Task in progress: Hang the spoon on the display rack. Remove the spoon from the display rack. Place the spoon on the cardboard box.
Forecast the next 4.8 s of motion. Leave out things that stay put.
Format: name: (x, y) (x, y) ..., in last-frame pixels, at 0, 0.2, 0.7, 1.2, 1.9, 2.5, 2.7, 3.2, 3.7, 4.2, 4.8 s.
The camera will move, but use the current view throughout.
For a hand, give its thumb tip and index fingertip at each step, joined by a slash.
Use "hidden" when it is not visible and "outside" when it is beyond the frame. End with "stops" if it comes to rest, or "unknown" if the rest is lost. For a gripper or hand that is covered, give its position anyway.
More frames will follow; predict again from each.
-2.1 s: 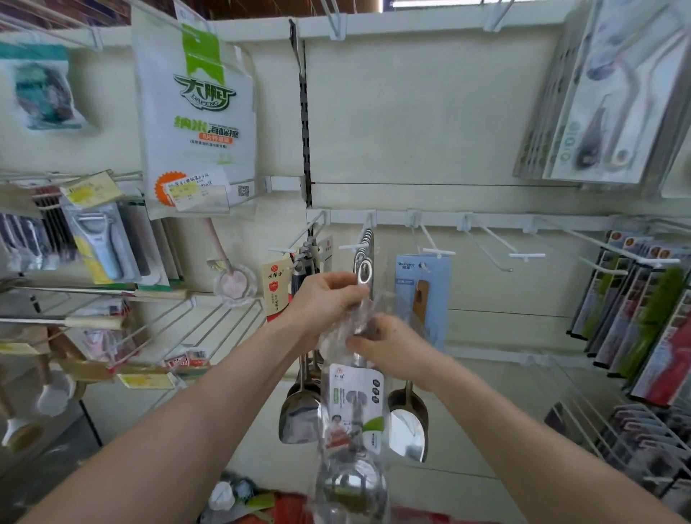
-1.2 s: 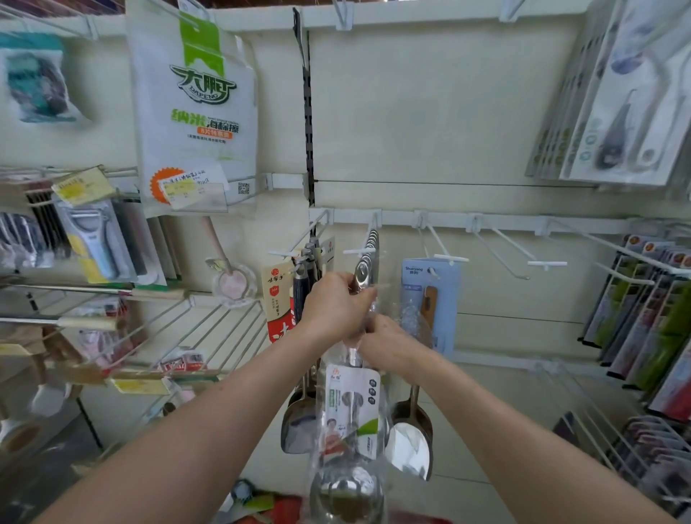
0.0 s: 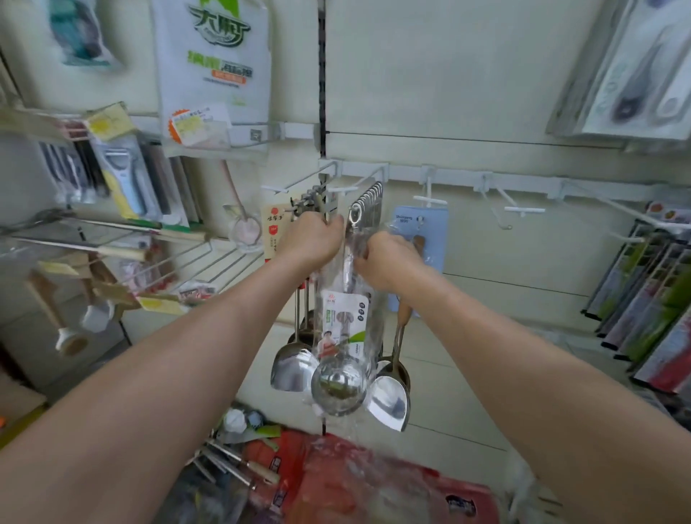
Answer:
left hand: (338, 210)/(331, 240) (307, 225)/(304, 249) (209, 292)/(208, 288) (24, 341)/(21, 340) outside outside outside outside outside outside outside
right hand: (365, 260)/(369, 267) (352, 274)/(358, 282) (250, 304)/(261, 304) (68, 334)/(83, 333) outside outside outside outside outside outside outside

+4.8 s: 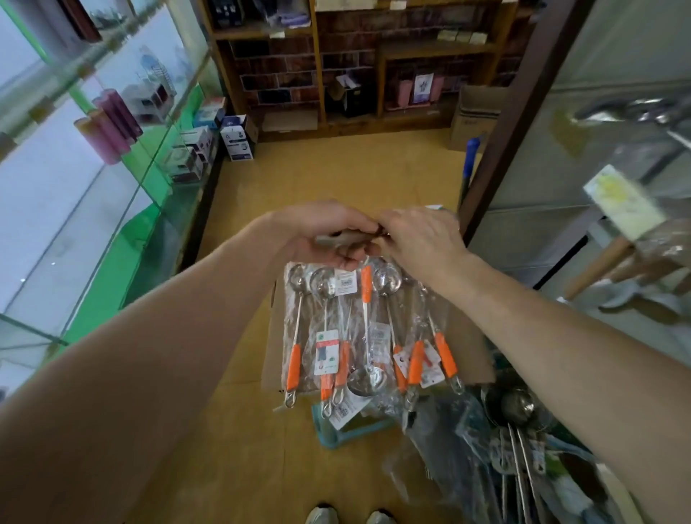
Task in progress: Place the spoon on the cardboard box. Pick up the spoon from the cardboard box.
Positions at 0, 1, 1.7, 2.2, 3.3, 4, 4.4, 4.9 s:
unwrapped steel ladle with card label: (373, 234) (631, 394) hidden hidden hidden hidden hidden hidden
left hand: (378, 231)/(380, 241) outside unknown
right hand: (382, 226)/(376, 222) (648, 309)/(646, 316) unknown

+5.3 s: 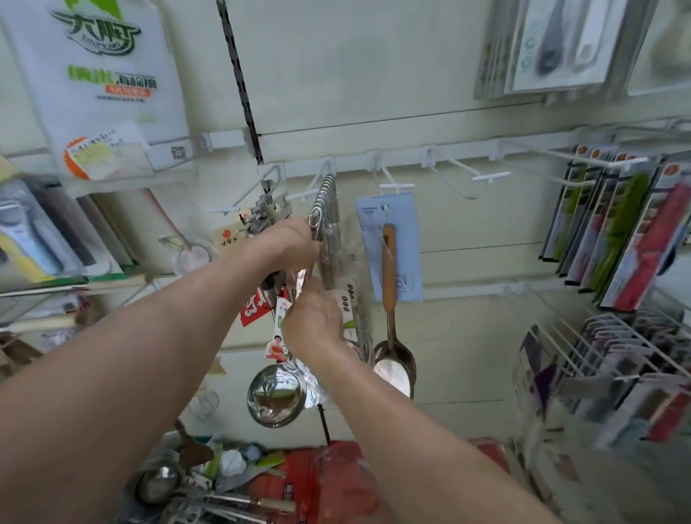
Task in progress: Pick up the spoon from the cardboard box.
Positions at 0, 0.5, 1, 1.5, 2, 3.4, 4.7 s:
unwrapped steel ladle with card label: (290, 320) (295, 318) (306, 313) (294, 319) (301, 323) (316, 317) (396, 341)
left hand: (315, 242)/(304, 255) (319, 240)/(306, 256) (324, 237)/(307, 242) (320, 240)/(306, 242) (322, 240)/(308, 241) (327, 238)/(318, 247) (415, 259)/(412, 267)
right hand: (298, 315)/(311, 282) (311, 312)/(304, 289) (374, 288)/(372, 290) (327, 298)/(320, 307) (337, 314)/(328, 314) (328, 285)/(329, 276) (392, 291)/(401, 292)

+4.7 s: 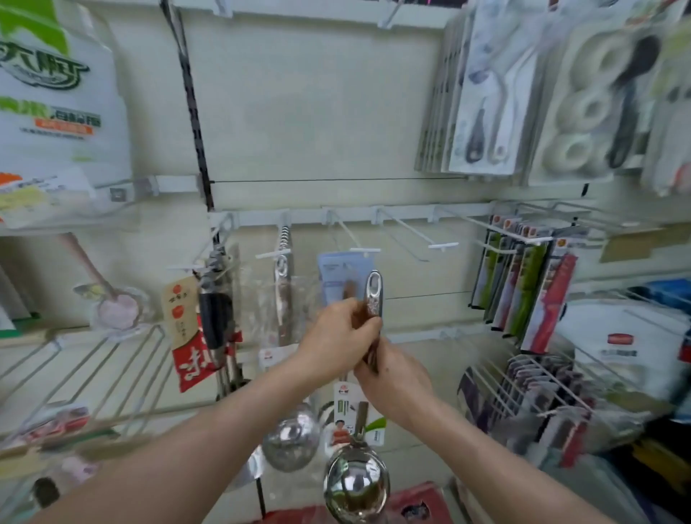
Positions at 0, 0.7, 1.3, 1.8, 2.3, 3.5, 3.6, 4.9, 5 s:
steel ladle in clear plastic wrap: (283, 354) (283, 354) (283, 354) (297, 367) (287, 359) (419, 401) (431, 392) (414, 336) (416, 340)
unwrapped steel ladle with card label: (362, 400) (416, 381) (410, 349) (412, 344) (412, 344) hidden hidden hidden hidden
left hand: (378, 317)/(375, 324) (424, 293)/(421, 308) (375, 320)/(374, 328) (289, 318)/(290, 332) (259, 335)/(252, 346) (425, 355)/(411, 350) (436, 346)/(424, 343) (384, 321)/(380, 317) (378, 327)/(379, 332)
right hand: (356, 348)/(363, 348) (407, 332)/(410, 336) (416, 345)/(409, 339) (303, 315)/(302, 318) (271, 287)/(287, 291) (399, 305)/(421, 315) (411, 300)/(433, 311) (416, 296)/(423, 291) (412, 300)/(421, 302)

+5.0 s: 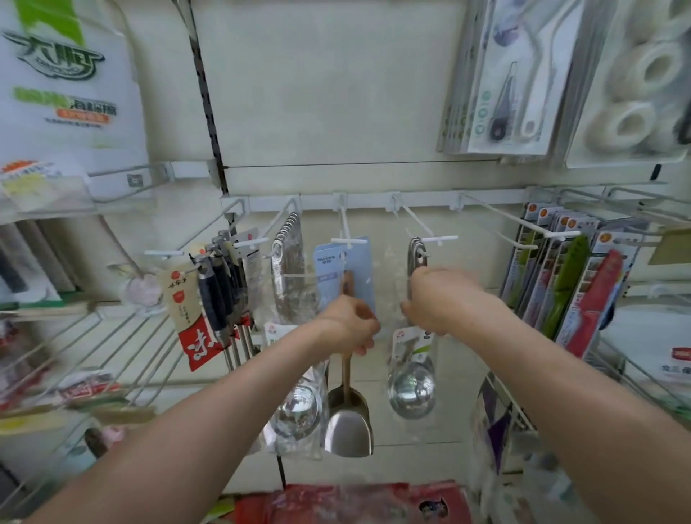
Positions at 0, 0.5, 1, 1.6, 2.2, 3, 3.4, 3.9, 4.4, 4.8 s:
steel ladle in clear plastic wrap: (287, 333) (283, 341) (281, 343) (279, 389) (425, 388) (441, 388) (430, 384) (414, 365) (416, 342) (413, 345)
left hand: (375, 322)/(376, 327) (278, 295)/(263, 300) (275, 310)/(281, 305) (272, 346)/(282, 334) (426, 338)/(427, 342) (400, 286)/(411, 283) (431, 275)/(440, 294) (418, 259)/(413, 307) (407, 277)/(396, 297) (329, 296)/(331, 304)
right hand: (411, 296)/(420, 299) (286, 280)/(287, 279) (265, 284)/(277, 299) (257, 314)/(272, 329) (417, 291)/(422, 300) (423, 290)/(431, 312) (412, 290)/(415, 302) (405, 278)/(409, 296) (410, 268)/(423, 276) (336, 288)/(338, 300)

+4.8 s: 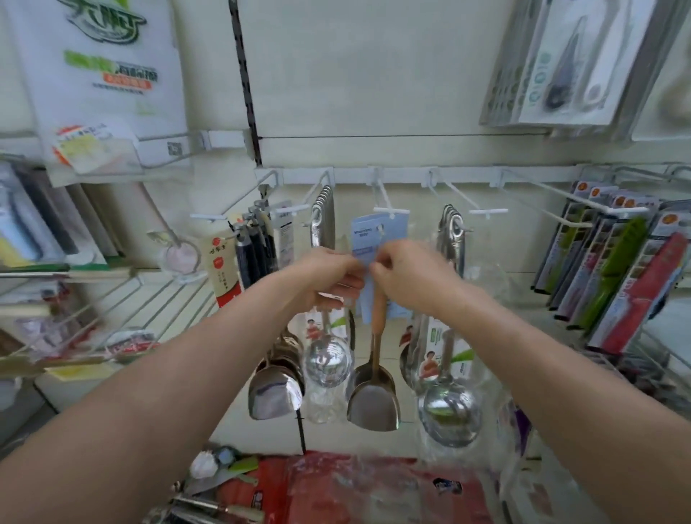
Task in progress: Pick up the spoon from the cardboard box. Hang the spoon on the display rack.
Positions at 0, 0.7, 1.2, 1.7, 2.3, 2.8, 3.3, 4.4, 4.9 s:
steel ladle in clear plastic wrap: (325, 308) (313, 301) (311, 337) (430, 375) (460, 360) (457, 332) (462, 345) hidden hidden
left hand: (365, 269)/(366, 277) (306, 278)/(302, 269) (317, 308)/(315, 305) (442, 328)/(427, 341) (467, 313)/(468, 323) (456, 295)/(449, 306) (421, 300)/(418, 303) outside outside
right hand: (373, 260)/(375, 273) (306, 251)/(317, 257) (290, 271)/(306, 276) (422, 281)/(433, 298) (453, 274)/(456, 294) (448, 267)/(450, 272) (429, 271)/(442, 289) outside outside

